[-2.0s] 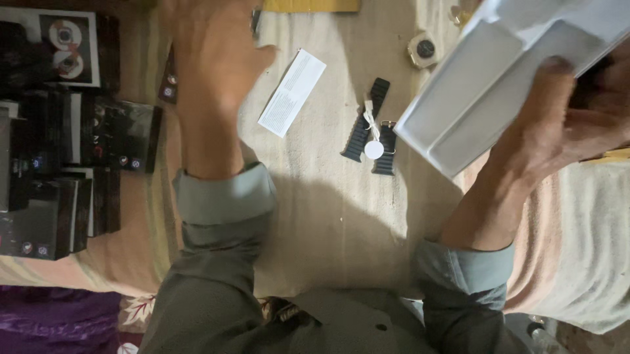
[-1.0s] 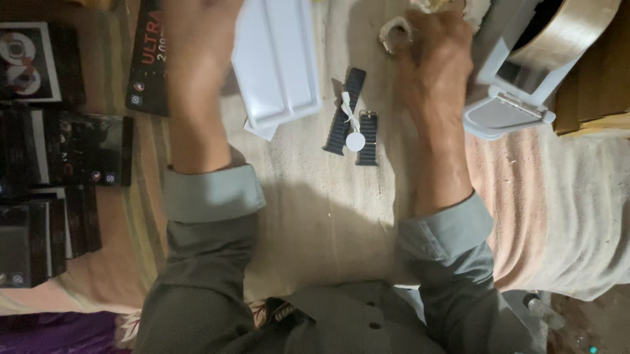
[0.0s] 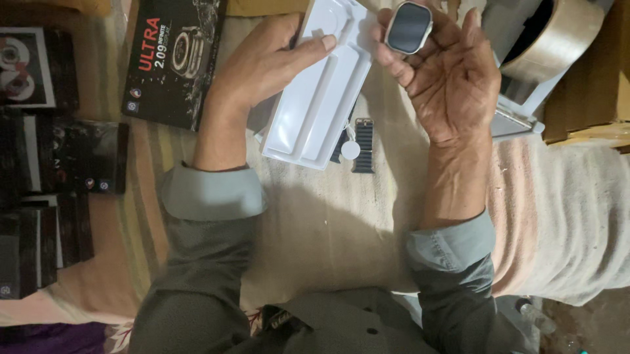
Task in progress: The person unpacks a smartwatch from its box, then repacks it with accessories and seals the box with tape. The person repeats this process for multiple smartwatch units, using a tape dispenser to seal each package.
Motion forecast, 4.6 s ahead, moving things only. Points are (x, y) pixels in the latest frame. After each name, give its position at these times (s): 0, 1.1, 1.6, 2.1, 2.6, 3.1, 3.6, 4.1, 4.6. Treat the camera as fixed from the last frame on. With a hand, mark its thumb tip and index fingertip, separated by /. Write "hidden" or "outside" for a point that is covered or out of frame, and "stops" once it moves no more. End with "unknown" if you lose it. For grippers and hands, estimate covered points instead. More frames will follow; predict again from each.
white plastic tray: (320, 81) (334, 82) (334, 81) (331, 81) (331, 80) (331, 93) (320, 75) (382, 124) (390, 92)
smartwatch body: (408, 28) (458, 78) (460, 76) (454, 69) (448, 70) (418, 64) (419, 65) (415, 42) (411, 19)
left hand: (330, 41)/(322, 41) (340, 40)/(344, 39) (341, 40)/(342, 41) (342, 38)/(343, 37) (342, 41)/(347, 35) (340, 49)/(345, 54) (319, 25)/(326, 24) (394, 84)/(385, 67) (386, 61)/(369, 52)
right hand: (484, 13)/(411, 7) (515, 33)/(425, 47) (482, 35)/(428, 61) (507, 36)/(433, 41) (477, 39)/(393, 26) (386, 64)/outside (436, 43)/(419, 17) (413, 44)/(405, 25) (416, 51)/(428, 30)

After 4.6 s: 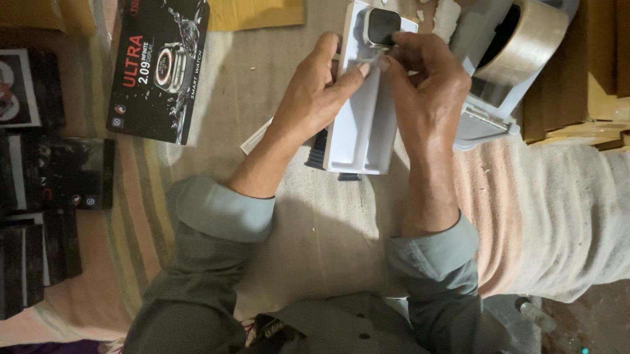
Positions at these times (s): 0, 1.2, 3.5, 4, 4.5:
white plastic tray: (369, 96) (368, 102) hidden hidden (268, 52)
smartwatch body: (382, 28) (374, 40) hidden hidden hidden
white charging cable: (339, 150) (339, 150) (339, 150) (336, 141) (395, 46)
white paper manual: (259, 138) (259, 138) (319, 67) stops
left hand: (363, 67)/(347, 60) (355, 78)/(343, 53) unknown
right hand: (390, 57)/(400, 37) (368, 65)/(398, 39) (351, 81)/(348, 53) (347, 129)/(337, 122) (404, 74)/(390, 74)

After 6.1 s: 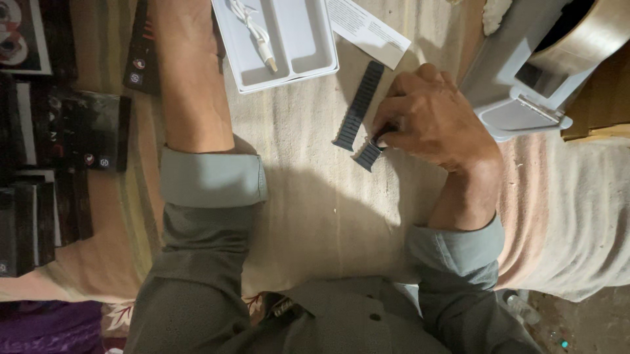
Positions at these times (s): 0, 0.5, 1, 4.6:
long dark watch strap: (358, 106) (357, 122) (396, 53) hidden
white paper manual: (367, 31) (367, 31) hidden (420, 34)
right hand: (383, 142)/(381, 128) (373, 103)/(366, 95) (410, 48)/(420, 45) (433, 37)/(426, 35)

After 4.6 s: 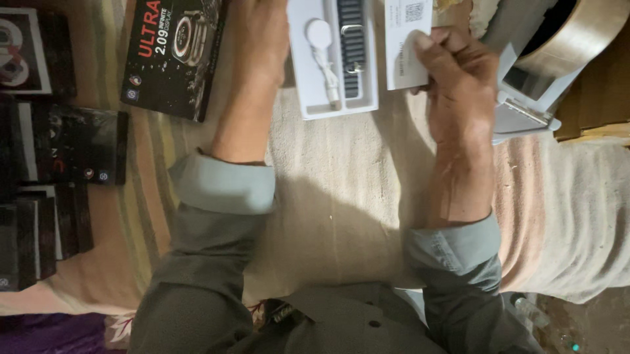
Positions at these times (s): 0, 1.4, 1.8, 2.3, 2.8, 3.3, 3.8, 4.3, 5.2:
white plastic tray: hidden (357, 62) (366, 56) (362, 57) (377, 56) hidden hidden hidden hidden
smartwatch body: hidden (356, 5) (365, 3) outside hidden hidden hidden hidden hidden
short dark strap with buckle: hidden (370, 91) (378, 89) (359, 91) (355, 92) hidden hidden hidden hidden
white paper manual: (408, 39) (337, 75) (346, 73) (332, 66) hidden hidden hidden hidden hidden
black Ultra smartwatch box: (172, 42) (172, 42) (191, 41) (304, 59) (355, 56) (409, 35) (413, 43) (390, 80) (373, 98)
right hand: (420, 42)/(414, 41) (409, 47)/(387, 65) (414, 45)/(395, 65) (402, 58)/(381, 54) (400, 61)/(384, 59) (421, 42)/(391, 45) (435, 46)/(418, 39) (422, 43)/(408, 25) (356, 150)/(345, 64)

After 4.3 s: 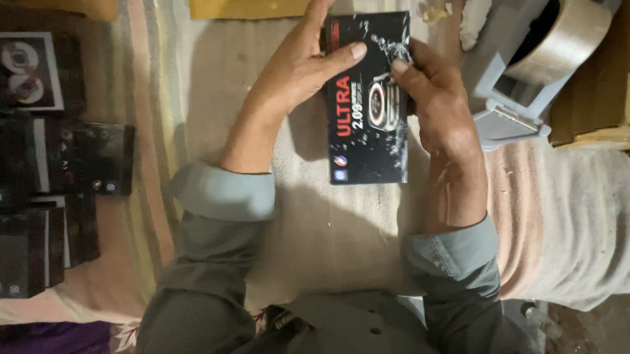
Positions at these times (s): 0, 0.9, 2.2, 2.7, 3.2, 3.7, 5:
black Ultra smartwatch box: (368, 98) (356, 115) (365, 117) stops
small brown cardboard mailer box: hidden hidden hidden hidden outside (311, 39) (307, 47)
left hand: (364, 46)/outside (321, 40)/(304, 41) unknown
right hand: (402, 60)/(390, 43) (347, 163)/(331, 82) (308, 141)/(330, 58) (313, 129)/(338, 37) (372, 63)/(394, 6) (346, 83)/(349, 52) (357, 104)/(338, 79)

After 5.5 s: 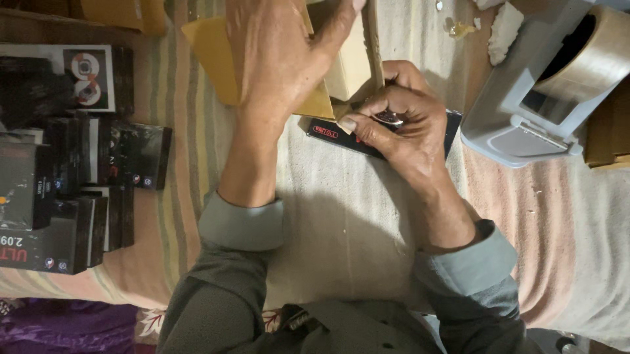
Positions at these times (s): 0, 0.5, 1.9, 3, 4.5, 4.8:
black Ultra smartwatch box: (382, 128) (382, 139) (555, 51) (530, 71) (430, 79) (365, 97)
small brown cardboard mailer box: (325, 59) (306, 47) (360, 88) (348, 99) (338, 106) (338, 94)
left hand: (356, 3)/(318, 2) outside (377, 33)/(366, 19) outside/(358, 19) (364, 1)/(375, 25) outside
right hand: (348, 122)/(356, 115) (370, 129)/(397, 97) (601, 108)/(602, 67) (565, 123)/(596, 106) (457, 125)/(541, 89) (340, 139)/(387, 80)

